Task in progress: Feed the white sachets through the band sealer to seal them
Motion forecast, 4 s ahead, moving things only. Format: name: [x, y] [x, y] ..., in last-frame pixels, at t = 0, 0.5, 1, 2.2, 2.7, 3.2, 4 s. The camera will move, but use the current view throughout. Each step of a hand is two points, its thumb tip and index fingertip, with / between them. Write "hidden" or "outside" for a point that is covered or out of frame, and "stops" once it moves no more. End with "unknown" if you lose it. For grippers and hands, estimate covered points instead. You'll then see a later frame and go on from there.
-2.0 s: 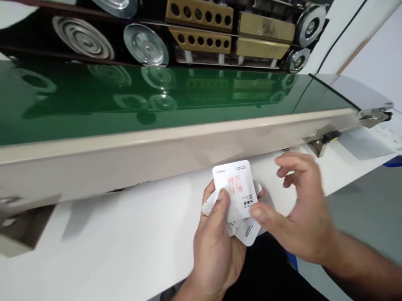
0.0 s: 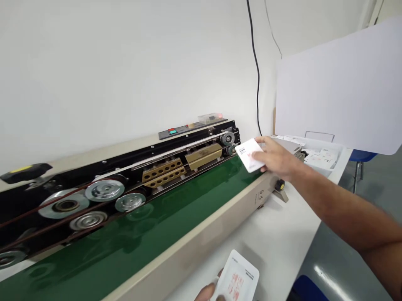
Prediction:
white sachet with red print: [250, 155] [242, 144] [227, 154] stops
white sachet with red print: hidden hidden [235, 289] [251, 187] [247, 141] [233, 149] [233, 149]
right hand: [251, 155]/[252, 143] [243, 142]/[242, 144] [232, 156]/[235, 141] [252, 189]/[244, 175] [247, 141]/[247, 135] [235, 143]/[239, 133] [236, 295]/[231, 261]

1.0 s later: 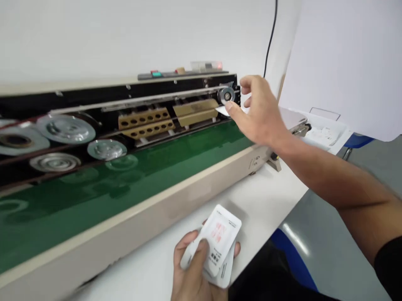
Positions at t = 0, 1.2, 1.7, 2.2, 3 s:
white sachet with red print: [219, 237] [248, 150] [248, 104] [231, 110] [231, 110]
right hand: [230, 113]/[236, 96] [249, 151]/[241, 136] [249, 103]/[249, 97] [234, 102]/[241, 91] [219, 242]/[217, 216]

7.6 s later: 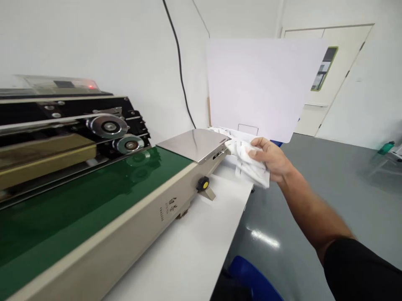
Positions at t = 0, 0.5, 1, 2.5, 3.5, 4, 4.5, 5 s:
bundle of white sachets: [250, 161] hidden outside hidden hidden hidden outside hidden
white sachet with red print: hidden hidden hidden outside [118, 210] [150, 135] [89, 156] [89, 156]

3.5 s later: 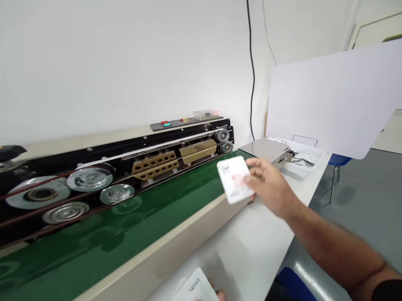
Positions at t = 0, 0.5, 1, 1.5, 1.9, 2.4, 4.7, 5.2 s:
white sachet with red print: [235, 179] [238, 141] [224, 149] [224, 149] [224, 149] [224, 149] hidden hidden
white sachet with red print: hidden hidden [210, 296] [210, 271] [222, 295] [217, 274] [242, 191] [239, 142]
right hand: [240, 176]/[242, 166] [240, 136]/[240, 138] [231, 149]/[233, 139] [206, 294]/[212, 273] outside/[225, 281] [218, 262]/[223, 228] [242, 188]/[242, 177] [240, 137]/[240, 140]

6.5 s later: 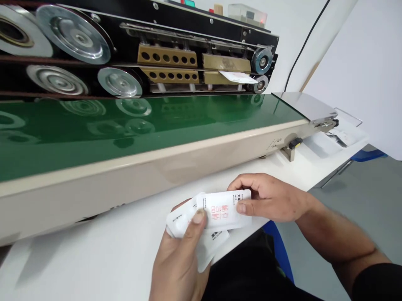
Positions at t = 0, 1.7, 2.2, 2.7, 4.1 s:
bundle of white sachets: [196, 232] hidden hidden [205, 229] [200, 230]
white sachet with red print: [225, 210] [278, 85] [264, 88] [252, 66] [252, 66]
white sachet with red print: hidden hidden hidden [203, 223] [222, 181]
right hand: [233, 209]/[229, 201] [280, 83]/[282, 78] [265, 82]/[269, 77] [212, 229]/[212, 186] [230, 200]/[231, 191]

